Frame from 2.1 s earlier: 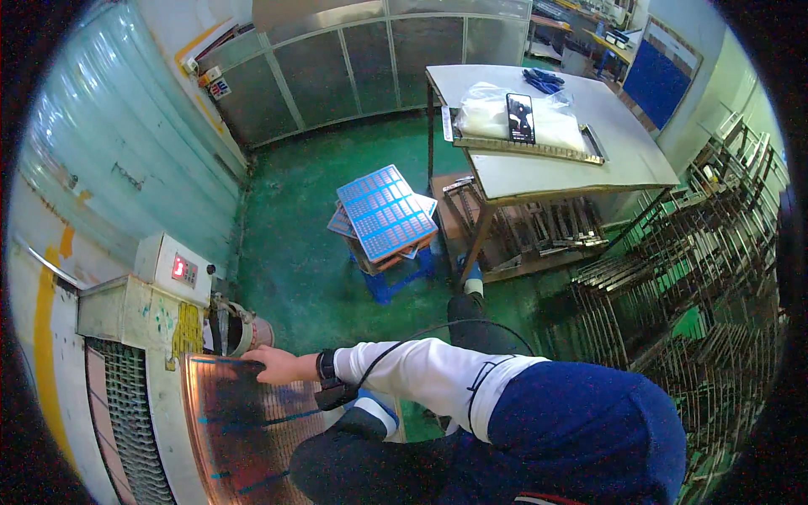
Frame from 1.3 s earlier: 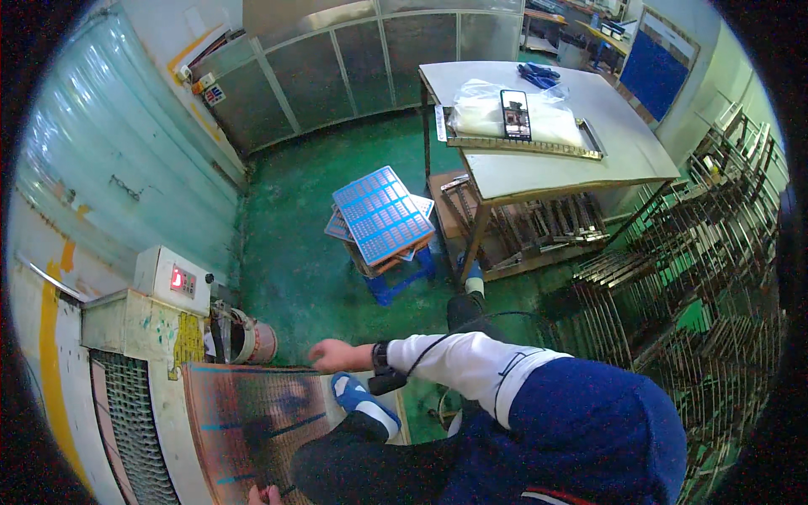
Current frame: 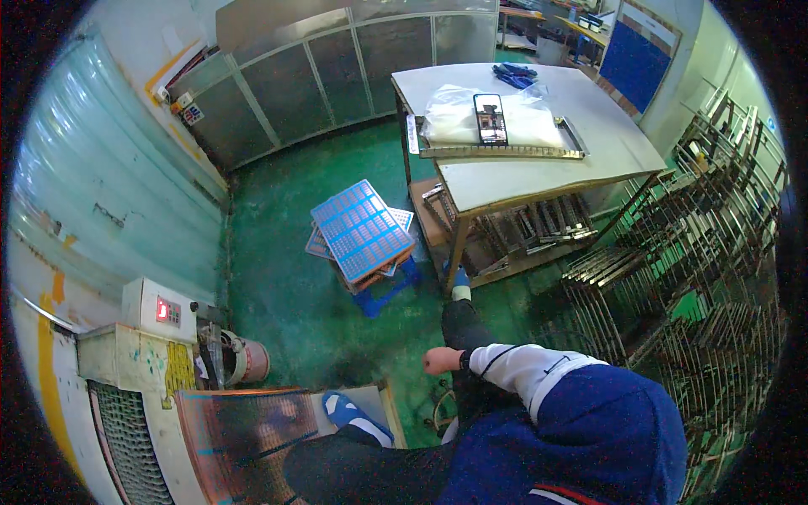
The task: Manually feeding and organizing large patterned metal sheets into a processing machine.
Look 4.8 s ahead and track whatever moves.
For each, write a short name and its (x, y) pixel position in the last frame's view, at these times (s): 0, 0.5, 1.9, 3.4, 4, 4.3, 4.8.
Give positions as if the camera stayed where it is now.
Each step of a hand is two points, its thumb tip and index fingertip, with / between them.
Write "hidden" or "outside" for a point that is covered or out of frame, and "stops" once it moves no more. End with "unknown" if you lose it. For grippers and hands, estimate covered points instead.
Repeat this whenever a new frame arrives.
copper sheet with blue stripes: (250, 457) (252, 457) (172, 448) (117, 460) stops
left hand: outside outside outside outside (235, 504)/outside stops

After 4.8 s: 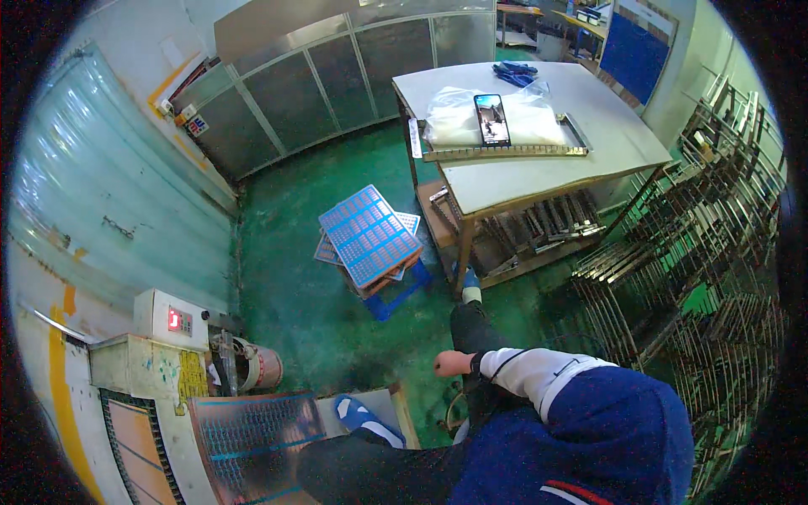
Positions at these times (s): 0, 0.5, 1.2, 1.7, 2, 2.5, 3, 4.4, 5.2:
copper sheet with blue stripes: (256, 460) (256, 460) (256, 460) (256, 460) (256, 460) (256, 460) (256, 460) (278, 483) (275, 472)

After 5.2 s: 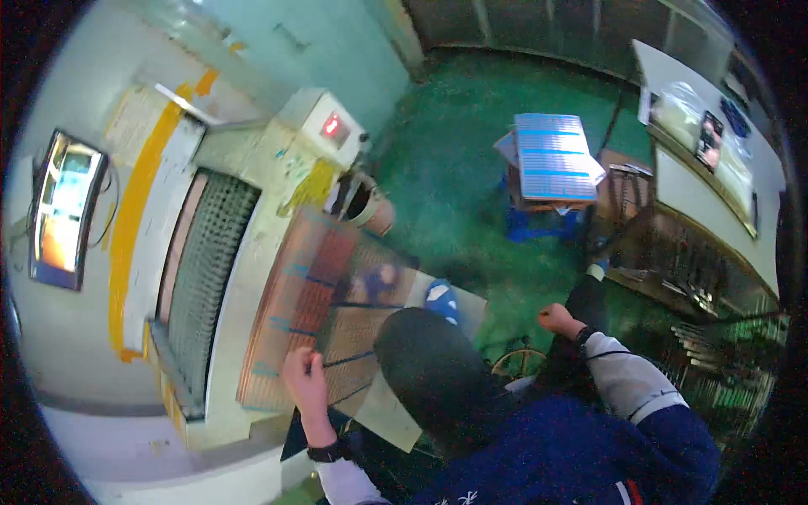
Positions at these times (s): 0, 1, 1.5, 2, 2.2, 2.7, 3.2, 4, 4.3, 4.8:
copper sheet with blue stripes: (331, 322) (351, 310) (343, 313) (340, 317) (341, 318) (352, 314) (340, 309) (162, 308) (178, 315) (192, 252)
left hand: (313, 361)/(306, 357) (323, 343)/(314, 336) (322, 343)/(313, 335) (315, 341)/(301, 330) (317, 345)/(306, 339) (306, 354)/(295, 350) (290, 373)/(276, 361) (209, 361)/(217, 362) (210, 353)/(217, 351) (237, 329)/(248, 327)
right hand: (535, 319)/(539, 320) (386, 275)/(375, 245) (374, 273)/(363, 236) (377, 273)/(368, 242) (376, 270)/(366, 240) (406, 272)/(400, 253) (527, 320)/(530, 319) (534, 317)/(536, 314) (538, 314)/(540, 311) (540, 315)/(543, 314)

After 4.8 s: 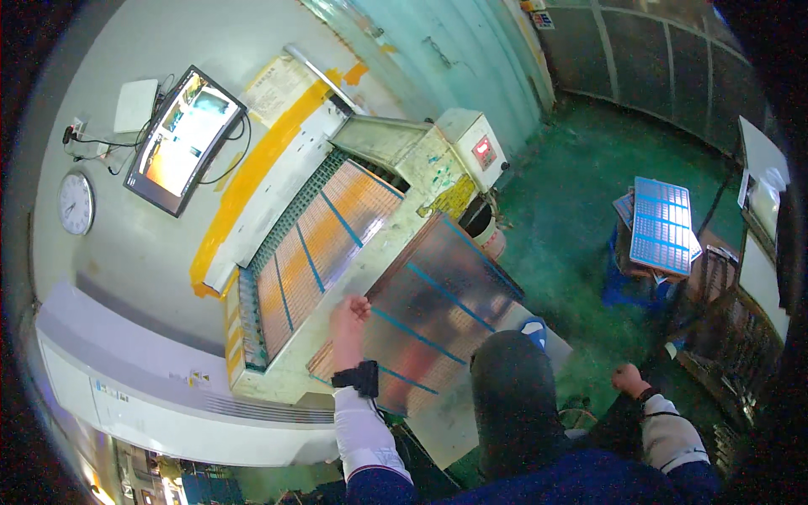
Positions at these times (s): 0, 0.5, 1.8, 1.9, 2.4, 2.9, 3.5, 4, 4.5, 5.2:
copper sheet with blue stripes: (419, 316) (419, 316) (419, 316) (419, 316) (419, 316) (426, 320) (432, 317) (448, 313) (445, 314) (396, 243)
left hand: (346, 299)/(356, 301) (391, 320)/(377, 306) (383, 311)/(373, 307) (380, 312)/(369, 308) (374, 312)/(365, 313) (372, 320)/(369, 313) (388, 333)/(376, 330) (394, 335)/(376, 334) (410, 370)/(401, 361) (329, 350)/(310, 345)

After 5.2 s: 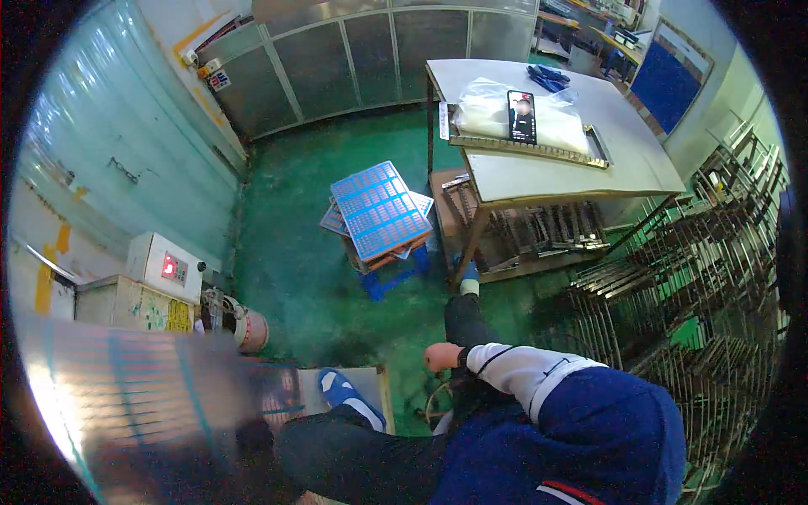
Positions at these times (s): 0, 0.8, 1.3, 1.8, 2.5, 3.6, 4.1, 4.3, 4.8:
copper sheet with blue stripes: (151, 410) (137, 469) (129, 465) (120, 466) (106, 441) stops
copper sheet with blue stripes: hidden (184, 475) (184, 475) (184, 475) (184, 475) (184, 475) (196, 472) (192, 479) (230, 442)
left hand: outside outside (178, 502)/(184, 496) (164, 491)/(169, 484) (208, 442)/(191, 439) (217, 456)/(192, 454) (225, 465)/(202, 462) (231, 470)/(210, 467) (231, 474)/(214, 470)
right hand: (432, 368)/(433, 365) (434, 356)/(438, 353) (436, 356)/(440, 353) (437, 356)/(439, 352) (438, 353)/(441, 350) (433, 360)/(438, 357) (435, 357)/(438, 354) (436, 358)/(439, 355) (432, 366)/(437, 363)

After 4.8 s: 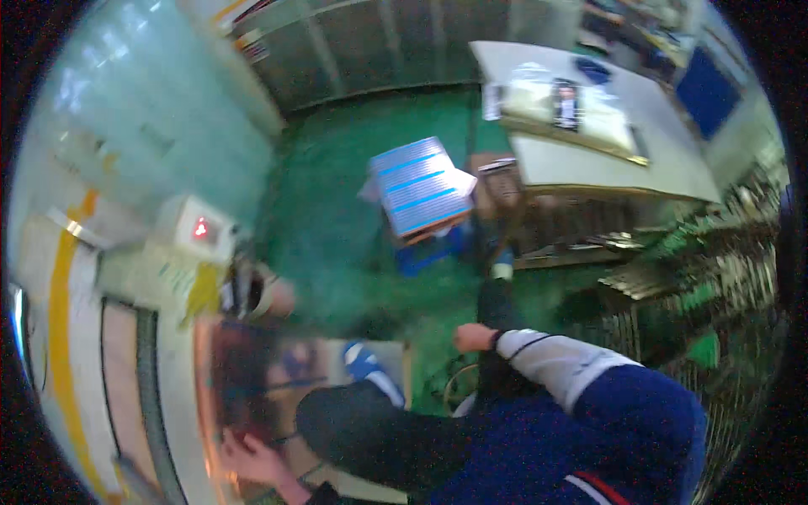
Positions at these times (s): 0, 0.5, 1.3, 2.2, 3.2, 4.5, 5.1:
copper sheet with blue stripes: (265, 404) (285, 388) (271, 398) (264, 406) (251, 419) (149, 419) (143, 404)
left hand: (247, 433)/(229, 427) (263, 438)/(247, 432) (256, 437)/(243, 429) (246, 418)/(232, 418) (249, 430)/(241, 430) (190, 475)/(192, 476) (175, 458)/(185, 456)
right hand: (464, 345)/(469, 343) (341, 326)/(332, 309) (292, 350)/(271, 311) (441, 342)/(442, 338) (463, 348)/(467, 347) (467, 339)/(471, 337) (470, 342)/(472, 342)

